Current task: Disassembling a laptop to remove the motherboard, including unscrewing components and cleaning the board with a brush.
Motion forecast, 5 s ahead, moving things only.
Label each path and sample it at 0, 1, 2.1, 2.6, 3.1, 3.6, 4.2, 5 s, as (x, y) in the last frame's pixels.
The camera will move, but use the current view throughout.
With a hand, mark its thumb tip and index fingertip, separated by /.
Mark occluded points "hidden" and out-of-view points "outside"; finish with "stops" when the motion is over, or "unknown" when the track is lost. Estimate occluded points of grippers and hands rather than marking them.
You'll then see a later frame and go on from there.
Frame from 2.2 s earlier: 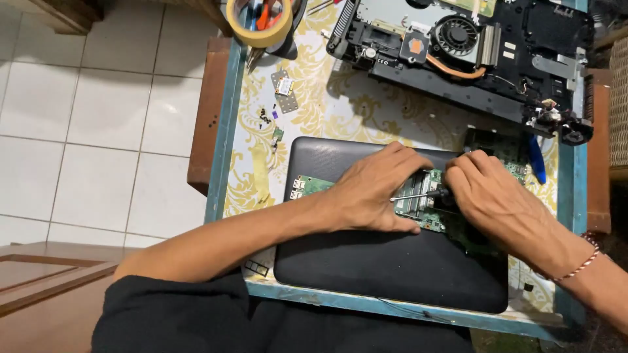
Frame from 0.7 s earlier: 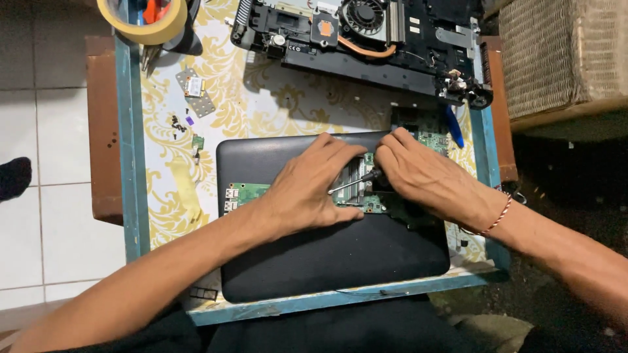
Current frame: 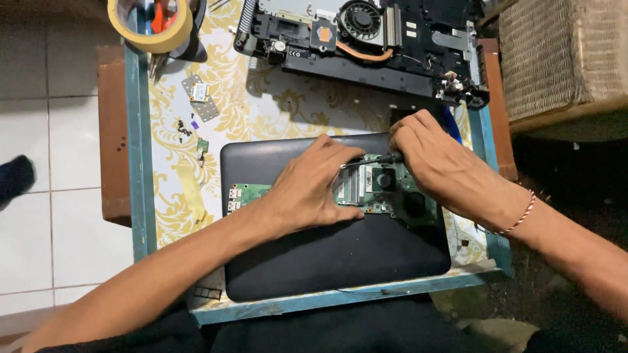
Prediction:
green laptop motherboard: (376, 181) (379, 183) (386, 191) (384, 190) (379, 202) (377, 207) stops
screwdriver with red and black handle: (387, 159) (413, 119) (449, 97) (477, 80) (431, 91) (412, 116) (476, 90) (502, 95)
left hand: (361, 216)/(363, 153) (266, 107)/(261, 94) (365, 240)/(347, 167) (359, 236)/(366, 164) (346, 249)/(366, 174) (346, 258)/(366, 177) (369, 252)/(367, 176) (369, 246)/(363, 182)
right hand: (408, 149)/(404, 154) (387, 124)/(403, 124) (455, 112)/(441, 114) (468, 90)/(459, 99) (419, 100)/(435, 78) (400, 121)/(406, 104) (485, 96)/(476, 87) (492, 94)/(493, 95)

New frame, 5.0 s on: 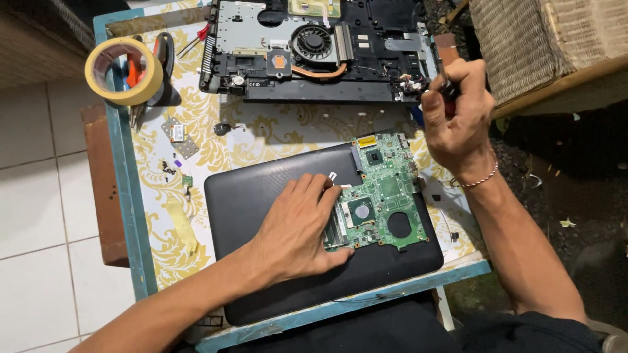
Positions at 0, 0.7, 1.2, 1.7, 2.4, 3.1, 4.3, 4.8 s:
green laptop motherboard: (354, 213) (356, 212) (349, 225) (346, 230) (345, 231) (343, 230) (338, 230) (335, 230)
screwdriver with red and black handle: (447, 87) (441, 81) (416, 141) (403, 126) (407, 122) stops
blue and purple toothbrush: (416, 114) (416, 114) (416, 114) (416, 114) (442, 122) (375, 167) (431, 176) (436, 174)
left hand: (351, 252)/(337, 190) (357, 251)/(337, 190) (342, 266)/(327, 203) (337, 268)/(320, 213) (335, 271)/(322, 215) (334, 272)/(324, 211) (358, 269)/(358, 191) (352, 264)/(355, 190)
right hand: (432, 89)/(439, 89) (432, 88)/(437, 86) (413, 148)/(417, 138) (405, 129)/(410, 126) (445, 120)/(449, 125) (357, 133)/(385, 150) (439, 188)/(430, 174) (438, 185)/(439, 179)

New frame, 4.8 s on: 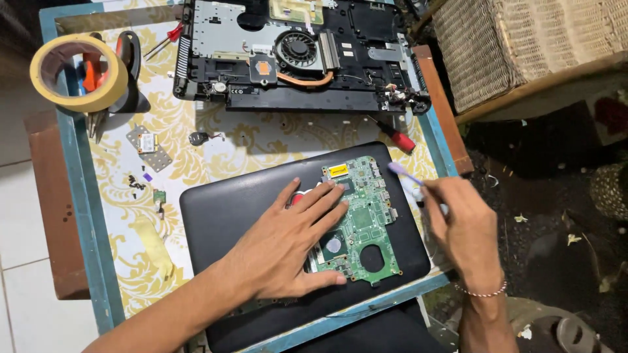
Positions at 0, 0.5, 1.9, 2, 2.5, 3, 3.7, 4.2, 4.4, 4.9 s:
blue and purple toothbrush: (423, 184) (404, 187) (388, 190) (409, 188) (410, 205) (413, 215) (425, 230) (420, 248) (411, 241) (419, 219)
left hand: (349, 281)/(347, 204) (339, 300)/(348, 204) (323, 292)/(346, 205) (324, 292)/(348, 205) (325, 292)/(349, 205) (323, 290)/(347, 205) (322, 291)/(347, 206) (323, 291)/(347, 206) (323, 291)/(347, 206) (322, 293)/(356, 220)
right hand: (424, 194)/(425, 188) (402, 193)/(404, 186) (391, 199)/(393, 196) (409, 192)/(412, 193) (411, 214)/(414, 210) (415, 222)/(417, 217) (428, 239)/(432, 239) (424, 262)/(423, 259) (412, 254)/(412, 248) (422, 227)/(421, 215)

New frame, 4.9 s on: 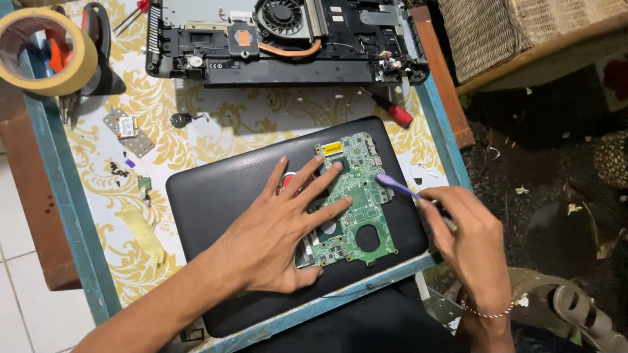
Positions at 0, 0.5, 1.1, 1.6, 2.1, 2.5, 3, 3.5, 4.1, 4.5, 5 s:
green laptop motherboard: (324, 228) (324, 228) (323, 228) (319, 227) (316, 228) (315, 229) (315, 230) (310, 232) (314, 230) stops
blue and purple toothbrush: (418, 197) (413, 192) (387, 200) (365, 194) (367, 197) (354, 200) (345, 203) (341, 204) (315, 206) (314, 204) (333, 230)
left hand: (319, 276)/(353, 201) (321, 276)/(346, 195) (320, 278)/(336, 175) (317, 268)/(330, 164) (318, 268)/(325, 164) (301, 267)/(322, 160) (301, 270)/(322, 162) (271, 234)/(297, 148) (264, 222)/(281, 141) (265, 223)/(281, 143) (262, 222)/(286, 150)
right hand: (422, 205)/(421, 192) (423, 203)/(422, 190) (395, 211)/(396, 195) (368, 204)/(371, 188) (372, 209)/(373, 193) (360, 211)/(359, 195) (350, 216)/(349, 201) (347, 212)/(348, 201) (322, 217)/(317, 200) (323, 212)/(318, 196) (346, 241)/(333, 222)

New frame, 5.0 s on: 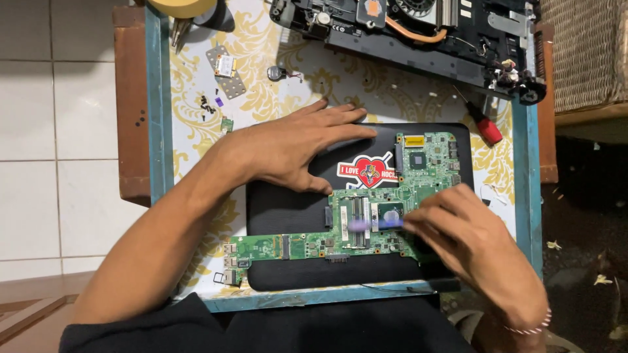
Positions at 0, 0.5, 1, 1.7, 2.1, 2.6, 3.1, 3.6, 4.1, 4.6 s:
blue and purple toothbrush: (400, 223) (384, 223) (384, 226) (383, 220) (381, 231) (376, 222) (381, 233) (419, 213) (404, 223) (385, 241)
left hand: (326, 195)/(375, 131) (328, 196)/(370, 138) (327, 195)/(370, 137) (327, 195)/(371, 137) (327, 197)/(370, 138) (326, 196)/(370, 139) (326, 195)/(370, 137) (332, 208)/(371, 137) (332, 207)/(370, 137) (332, 213)/(371, 138)
right hand: (410, 237)/(403, 215) (392, 237)/(391, 219) (390, 241)/(390, 220) (387, 233)/(391, 218) (386, 244)/(390, 235) (379, 234)/(384, 223) (386, 246)/(391, 238) (422, 222)/(424, 217) (408, 236)/(410, 222) (387, 253)/(393, 241)

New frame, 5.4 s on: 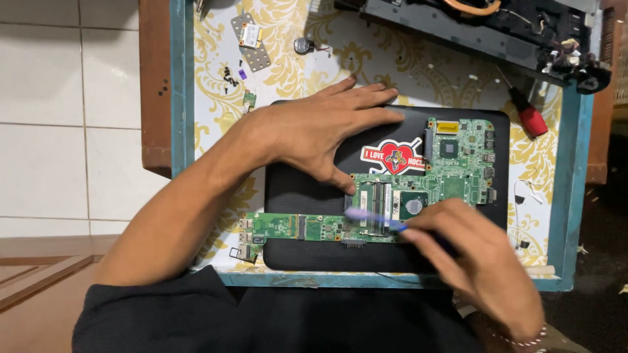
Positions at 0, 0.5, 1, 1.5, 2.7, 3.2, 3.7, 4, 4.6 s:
blue and purple toothbrush: (400, 227) (432, 219) (428, 224) (427, 222) (421, 233) (441, 223) (443, 245) (445, 251) (430, 247)
left hand: (348, 197)/(401, 117) (341, 237)/(418, 138) (374, 225)/(416, 141) (355, 223)/(413, 139) (357, 223)/(413, 140) stops
right hand: (406, 244)/(406, 227) (433, 226)/(436, 220) (434, 240)/(434, 225) (429, 238)/(436, 224) (425, 251)/(430, 236) (443, 236)/(451, 228) (447, 259)/(453, 247) (446, 266)/(452, 254) (433, 261)/(437, 251)

